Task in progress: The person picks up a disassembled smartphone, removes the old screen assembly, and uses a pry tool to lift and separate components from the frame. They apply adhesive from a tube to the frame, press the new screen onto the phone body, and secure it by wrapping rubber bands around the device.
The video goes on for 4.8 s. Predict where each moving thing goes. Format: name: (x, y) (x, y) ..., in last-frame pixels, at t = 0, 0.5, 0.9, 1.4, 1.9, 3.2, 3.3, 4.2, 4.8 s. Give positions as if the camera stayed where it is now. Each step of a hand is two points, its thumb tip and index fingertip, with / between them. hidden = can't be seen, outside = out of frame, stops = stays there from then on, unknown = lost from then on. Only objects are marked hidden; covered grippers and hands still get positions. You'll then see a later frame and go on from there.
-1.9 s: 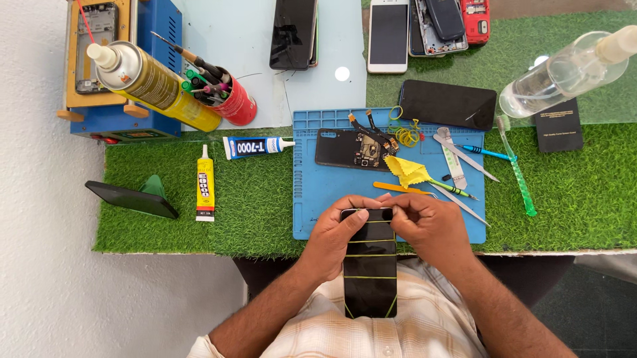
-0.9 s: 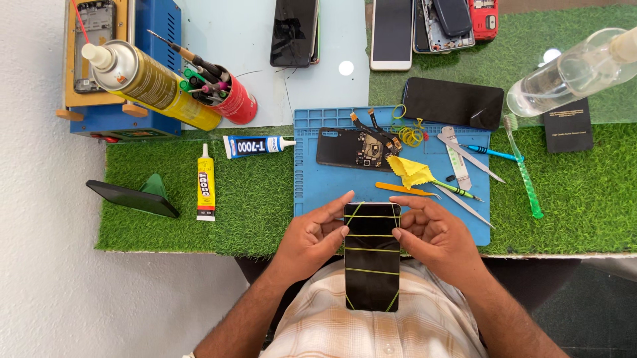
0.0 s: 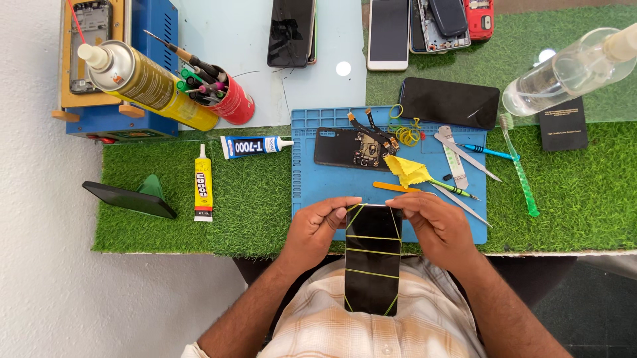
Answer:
left hand: (345, 211)/(357, 203) (390, 146)/(392, 136) (347, 209)/(365, 180) (341, 226)/(362, 194) (344, 208)/(357, 203) (360, 217)/(362, 199) (361, 216)/(364, 200) (348, 200)/(363, 200) (342, 198)/(359, 206)
right hand: (407, 210)/(394, 201) (395, 221)/(392, 204) (402, 222)/(398, 198) (408, 235)/(395, 206) (410, 217)/(396, 209) (386, 214)/(384, 201) (391, 208)/(384, 201) (398, 200)/(387, 202) (390, 209)/(386, 207)

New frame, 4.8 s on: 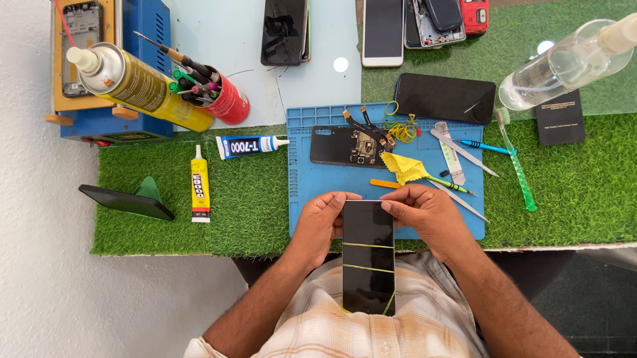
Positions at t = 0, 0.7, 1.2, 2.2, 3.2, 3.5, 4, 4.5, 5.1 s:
black smartphone: (368, 258) (376, 258) (399, 229) (433, 210) (328, 202) stops
green rubber band: (389, 304) (391, 315) (379, 289) (428, 158) hidden hidden hidden hidden (445, 163)
yellow rubber band: (345, 309) (346, 309) (351, 282) hidden hidden hidden hidden hidden hidden
left hand: (340, 195)/(357, 202) (337, 218)/(410, 251) (334, 220)/(407, 256) (368, 141)/(396, 127) (291, 218)/(300, 199) stops
right hand: (388, 205)/(384, 203) (405, 211)/(399, 205) (433, 203)/(430, 190) (481, 194)/(474, 185) (449, 171)/(445, 163) (453, 168)/(449, 163) (464, 169)/(461, 164) (464, 168)/(464, 160) (451, 163)/(458, 158)

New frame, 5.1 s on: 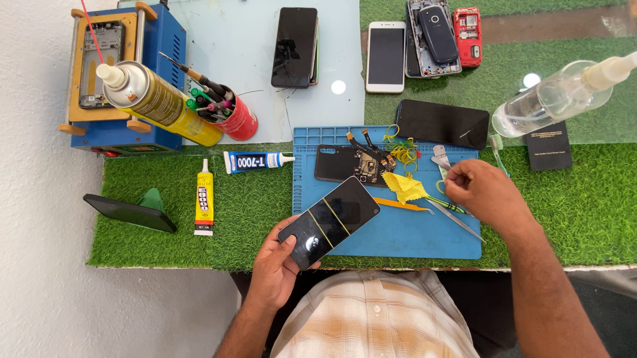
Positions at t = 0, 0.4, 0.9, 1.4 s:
black smartphone: (328, 223) (340, 223) (374, 279) (371, 292)
left hand: (290, 236)/(300, 219) (305, 241)/(311, 221) (344, 265)/(354, 235) (337, 275)/(340, 228)
right hand: (446, 186)/(452, 181) (407, 184)/(406, 165) (392, 234)/(387, 220) (402, 272)/(393, 254)

